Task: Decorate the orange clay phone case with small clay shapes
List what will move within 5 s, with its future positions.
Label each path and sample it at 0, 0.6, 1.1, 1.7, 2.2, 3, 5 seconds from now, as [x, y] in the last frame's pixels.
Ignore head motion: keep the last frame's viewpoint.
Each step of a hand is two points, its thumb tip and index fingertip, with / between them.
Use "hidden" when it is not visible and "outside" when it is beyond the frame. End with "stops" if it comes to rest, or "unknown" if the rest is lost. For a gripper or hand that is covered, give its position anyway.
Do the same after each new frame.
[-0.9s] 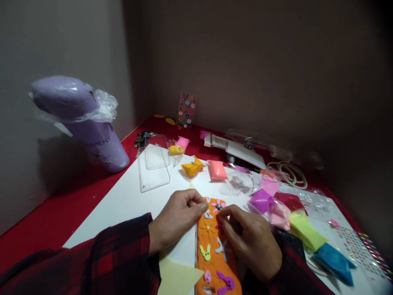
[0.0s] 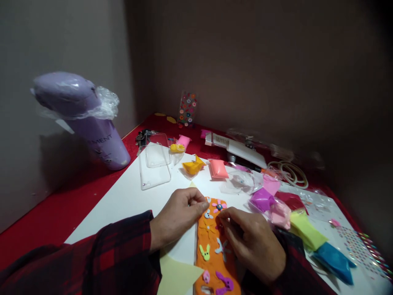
left hand: [209, 204]/[206, 210] [210, 203]/[206, 210] [210, 200]/[205, 208] [202, 201]/[204, 205] [202, 197]/[196, 204] [174, 237]/[175, 223] [244, 278]/[228, 277]
right hand: [226, 222]/[219, 225] [232, 229]/[221, 224] [232, 230]/[220, 224] [230, 231]/[217, 227] [249, 207]/[245, 198] [268, 218]/[245, 205] unknown

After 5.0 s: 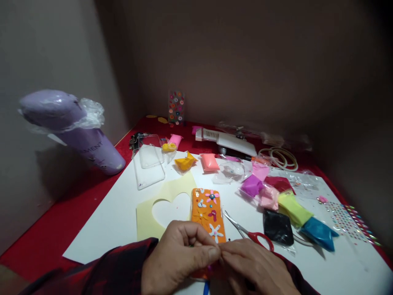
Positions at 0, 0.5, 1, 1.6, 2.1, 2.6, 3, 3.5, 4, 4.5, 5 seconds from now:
left hand: [225, 253]/[215, 256] [224, 268]/[212, 259] [211, 226]/[206, 237] [198, 203]/[196, 211] [198, 207]/[198, 215] [198, 209]/[199, 216] [200, 210]/[201, 219] [200, 212]/[201, 220] [200, 213]/[202, 221] [201, 216]/[203, 223] [202, 216]/[203, 224]

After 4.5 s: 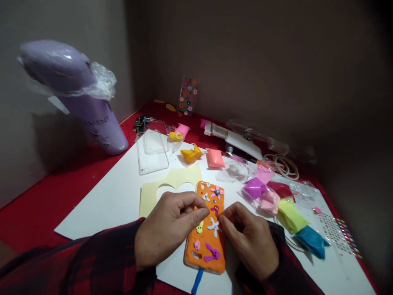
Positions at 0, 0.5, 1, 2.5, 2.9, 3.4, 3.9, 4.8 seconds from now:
left hand: [209, 209]/[208, 216] [210, 209]/[208, 217] [207, 201]/[205, 210] [208, 204]/[208, 213] [220, 219]/[211, 235] [223, 223]/[214, 243] [221, 238]/[216, 241] [223, 229]/[217, 239]
right hand: [220, 215]/[226, 224] [234, 229]/[227, 221] [231, 230]/[222, 222] [236, 235]/[226, 222] [226, 239]/[218, 227] [226, 244]/[216, 240] [226, 243]/[220, 248] [228, 253]/[221, 242]

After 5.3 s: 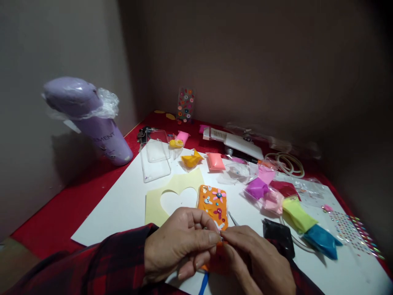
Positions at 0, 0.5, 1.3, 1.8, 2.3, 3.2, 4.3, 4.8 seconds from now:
left hand: [222, 233]/[218, 238] [227, 239]/[217, 240] [223, 232]/[219, 235] [228, 235]/[219, 238] [211, 204]/[205, 209] [201, 218]/[202, 225] [202, 215]/[200, 224] [203, 214]/[200, 221]
right hand: [228, 245]/[222, 243] [223, 244]/[223, 259] [225, 238]/[224, 255] [221, 237]/[224, 253] [239, 226]/[237, 234] [239, 224]/[236, 230] [238, 225]/[235, 233] [238, 225]/[235, 236]

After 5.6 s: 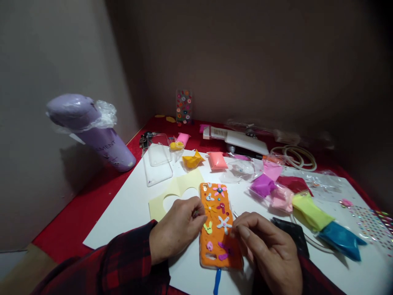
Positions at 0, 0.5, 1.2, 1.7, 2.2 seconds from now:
left hand: [205, 216]/[201, 222] [204, 213]/[209, 220] [201, 224]/[203, 232] [200, 221]/[207, 227] [199, 221]/[205, 229]

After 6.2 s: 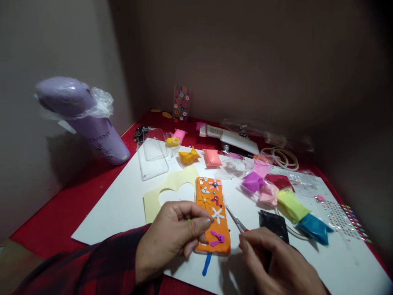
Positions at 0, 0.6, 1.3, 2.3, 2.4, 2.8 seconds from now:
left hand: [216, 219]/[212, 228] [205, 201]/[201, 213] [206, 204]/[202, 217] [207, 207]/[205, 218] [208, 207]/[205, 218] [206, 200]/[206, 215]
right hand: [241, 235]/[241, 239] [227, 225]/[228, 236] [226, 227]/[227, 237] [224, 227]/[230, 237] [226, 226]/[231, 236] [233, 228]/[231, 230]

